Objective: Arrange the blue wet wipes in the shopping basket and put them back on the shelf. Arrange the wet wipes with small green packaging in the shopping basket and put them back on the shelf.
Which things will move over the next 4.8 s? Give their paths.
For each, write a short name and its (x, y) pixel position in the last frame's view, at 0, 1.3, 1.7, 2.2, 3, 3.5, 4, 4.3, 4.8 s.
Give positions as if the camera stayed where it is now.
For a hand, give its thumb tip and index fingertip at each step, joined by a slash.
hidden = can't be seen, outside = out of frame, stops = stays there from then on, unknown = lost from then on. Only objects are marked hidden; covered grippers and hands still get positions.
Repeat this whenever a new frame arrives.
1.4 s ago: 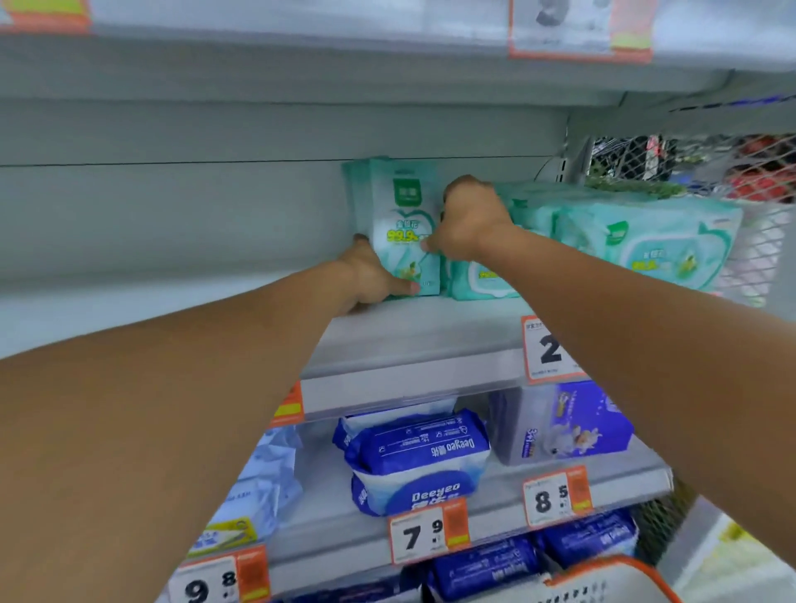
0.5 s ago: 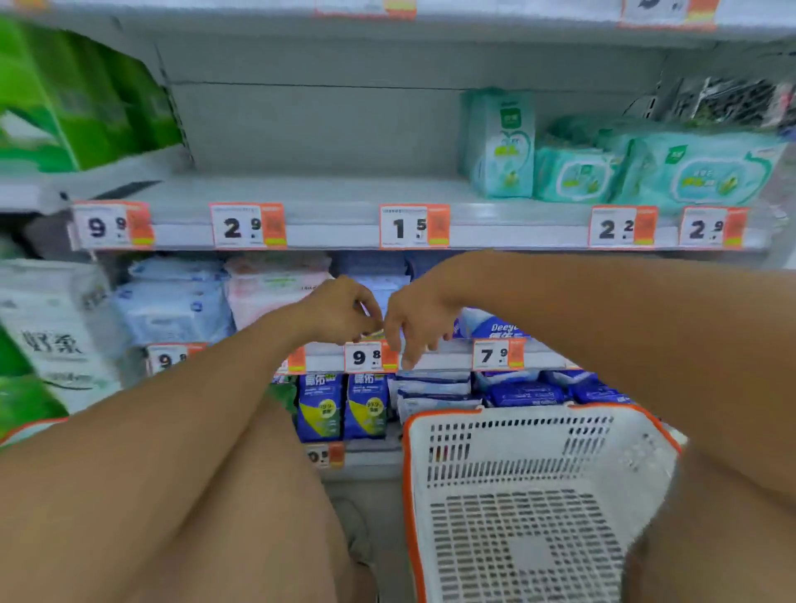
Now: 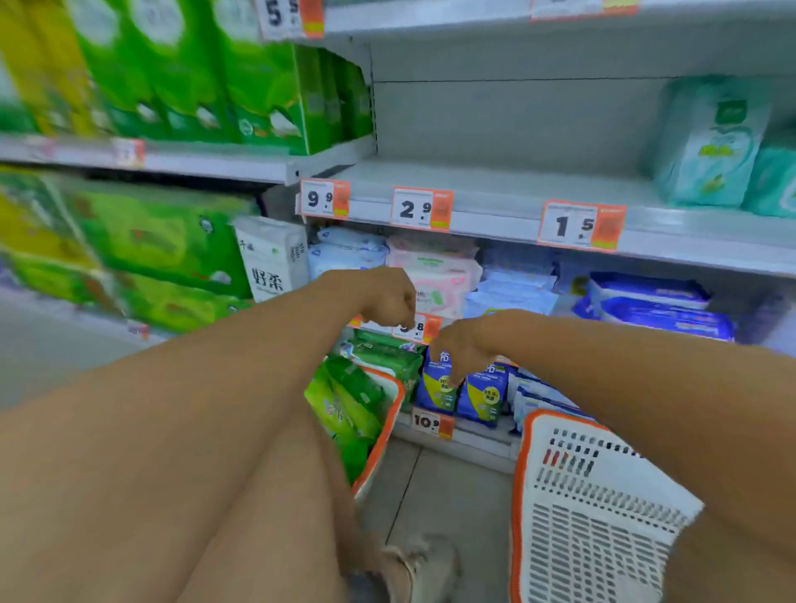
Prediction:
white and orange basket of green wipes: (354, 423) (354, 423) (354, 423) (296, 432) (413, 478) stops
bunch of small green wipe packs: hidden (361, 385) (361, 385) (361, 385) (501, 431) (436, 406) (464, 403) (466, 415) (453, 358)
left hand: (418, 324)/(411, 323) (543, 485)/(550, 474) (384, 444)/(370, 420) (380, 480)/(379, 448) (501, 502)/(507, 459) (430, 416)/(418, 372) (465, 417)/(455, 379) (470, 413)/(466, 385) (457, 341)/(458, 326)
right hand: (445, 379)/(441, 355) (550, 473)/(549, 470) (381, 433)/(385, 448) (377, 458)/(377, 454) (523, 492)/(506, 449) (453, 451)/(459, 392) (597, 589)/(591, 533) (565, 543)/(552, 516) (487, 337)/(492, 348)

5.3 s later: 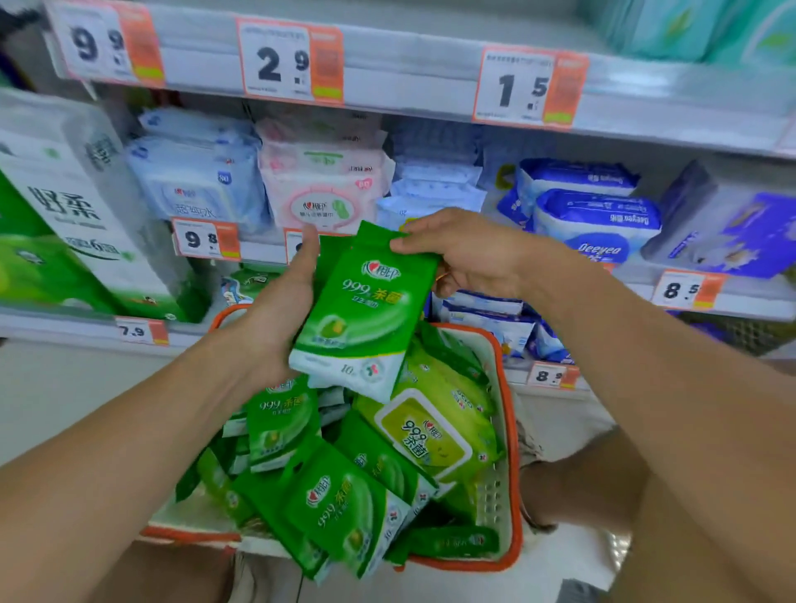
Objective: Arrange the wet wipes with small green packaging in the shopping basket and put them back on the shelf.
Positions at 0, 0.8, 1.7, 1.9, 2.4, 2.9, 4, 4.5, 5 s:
bunch of small green wipe packs: (363, 311) (302, 290) outside outside outside outside hidden hidden hidden
bunch of small green wipe packs: (281, 423) (281, 423) hidden hidden hidden hidden (272, 391) (220, 400) (274, 378)
left hand: (328, 233)/(381, 269) (313, 247)/(308, 248) outside outside outside/(181, 32) (186, 2)/(204, 11) (269, 401)/(251, 359) (233, 417)/(236, 373) (279, 364)/(294, 341)
right hand: (388, 252)/(394, 258) (463, 251)/(471, 277) (166, 28)/outside outside outside outside (268, 392)/(280, 363) (297, 500)/(296, 443) (288, 325)/(303, 318)

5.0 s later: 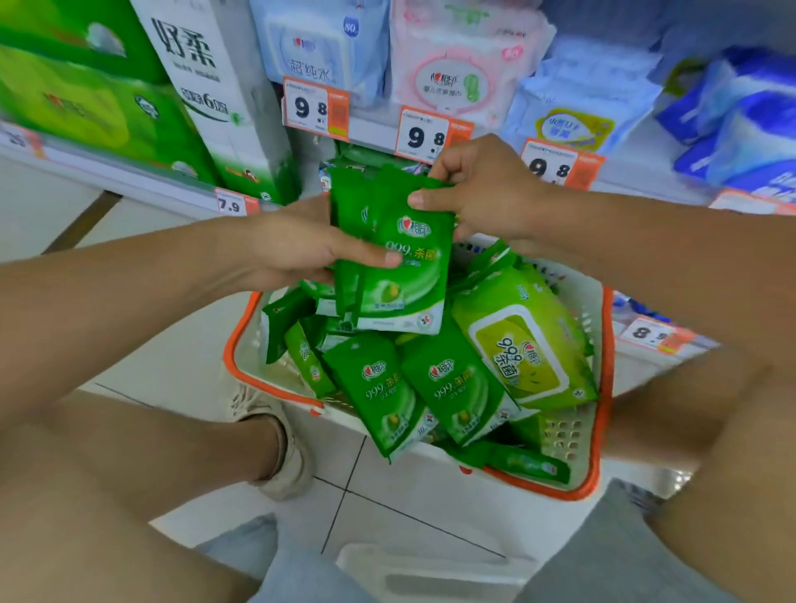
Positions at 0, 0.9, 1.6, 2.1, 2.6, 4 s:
bunch of small green wipe packs: (396, 255) (404, 41) outside outside outside hidden
left hand: (400, 243)/(410, 225) (385, 70)/(393, 64) outside outside outside (298, 359)/(269, 343)
right hand: (407, 206)/(425, 202) (448, 58)/(448, 24) outside outside outside (337, 348)/(382, 311)

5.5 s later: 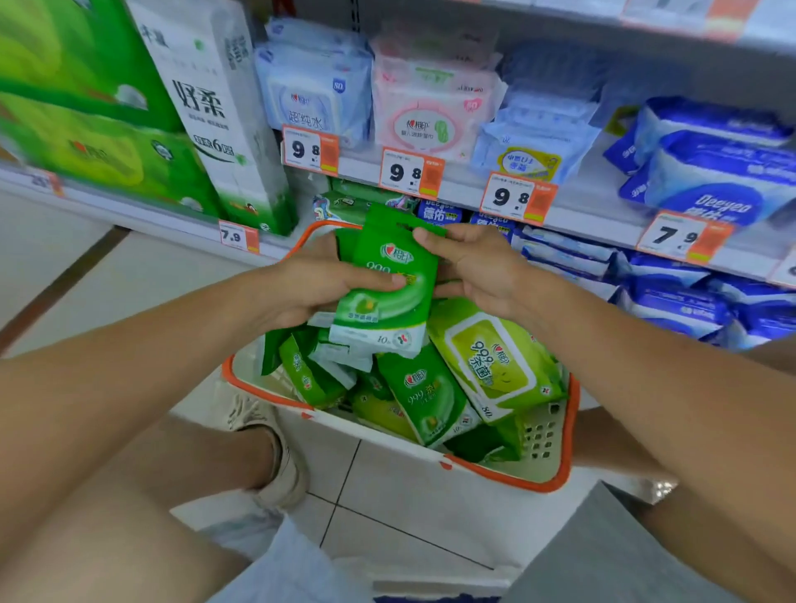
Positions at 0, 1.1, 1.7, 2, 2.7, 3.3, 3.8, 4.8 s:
bunch of small green wipe packs: (383, 283) outside outside hidden outside outside outside outside
left hand: (407, 284)/(402, 259) (364, 70)/(374, 94) (450, 45)/(434, 3) outside outside outside outside (308, 215)/(274, 200)
right hand: (415, 236)/(410, 247) (469, 1)/(464, 14) outside outside outside outside outside (369, 164)/(376, 176)

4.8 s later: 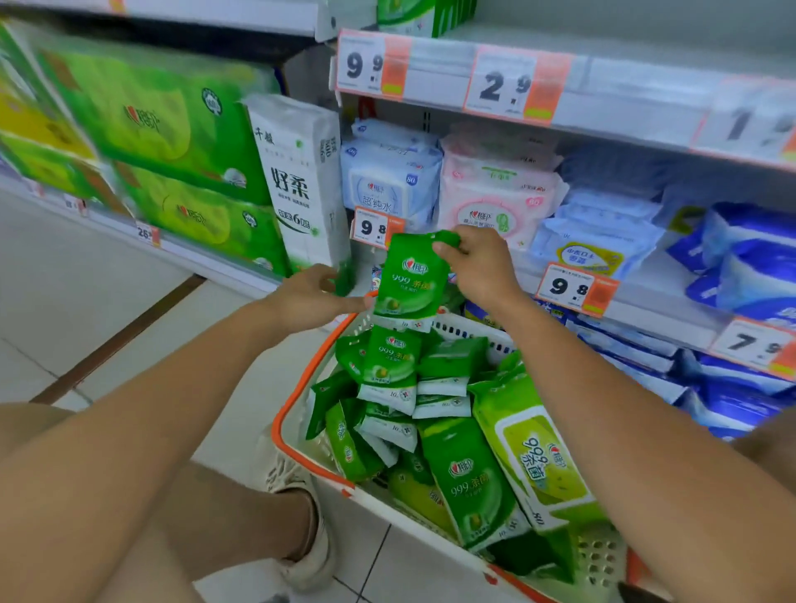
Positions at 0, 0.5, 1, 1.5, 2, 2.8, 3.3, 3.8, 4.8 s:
bunch of small green wipe packs: (412, 280) (346, 290) (409, 279) (333, 276) (330, 262) outside outside outside outside
left hand: (375, 297)/(343, 277) (363, 289)/(360, 271) (383, 251)/(394, 244) (352, 267)/(339, 247) (348, 247)/(327, 232) (380, 35)/outside (393, 81)/(385, 15) (388, 108)/(380, 89) (399, 266)/(408, 323)
right hand: (434, 252)/(439, 263) (445, 377)/(447, 366) (452, 227)/(463, 231) (367, 368)/(418, 321) (416, 278)/(408, 262) outside outside outside (411, 296)/(404, 290)

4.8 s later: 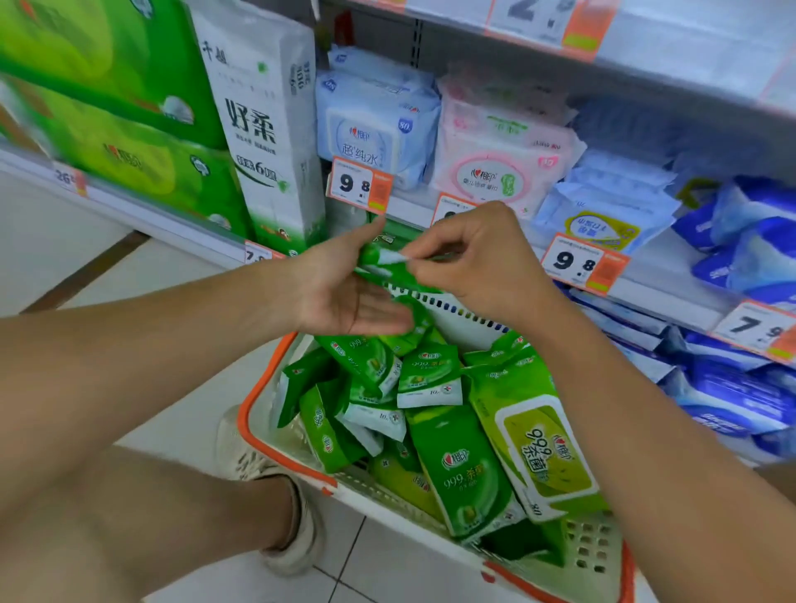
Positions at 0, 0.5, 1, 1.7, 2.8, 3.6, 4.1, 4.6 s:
bunch of small green wipe packs: (392, 267) (353, 292) (323, 264) (316, 186) outside outside outside hidden
left hand: (393, 232)/(401, 301) (361, 272)/(371, 269) (334, 230)/(352, 250) (329, 171)/(337, 158) outside outside outside (342, 380)/(334, 351)
right hand: (411, 270)/(403, 263) (435, 338)/(448, 348) (350, 293)/(343, 270) (407, 247)/(413, 243) outside outside outside (387, 372)/(382, 307)

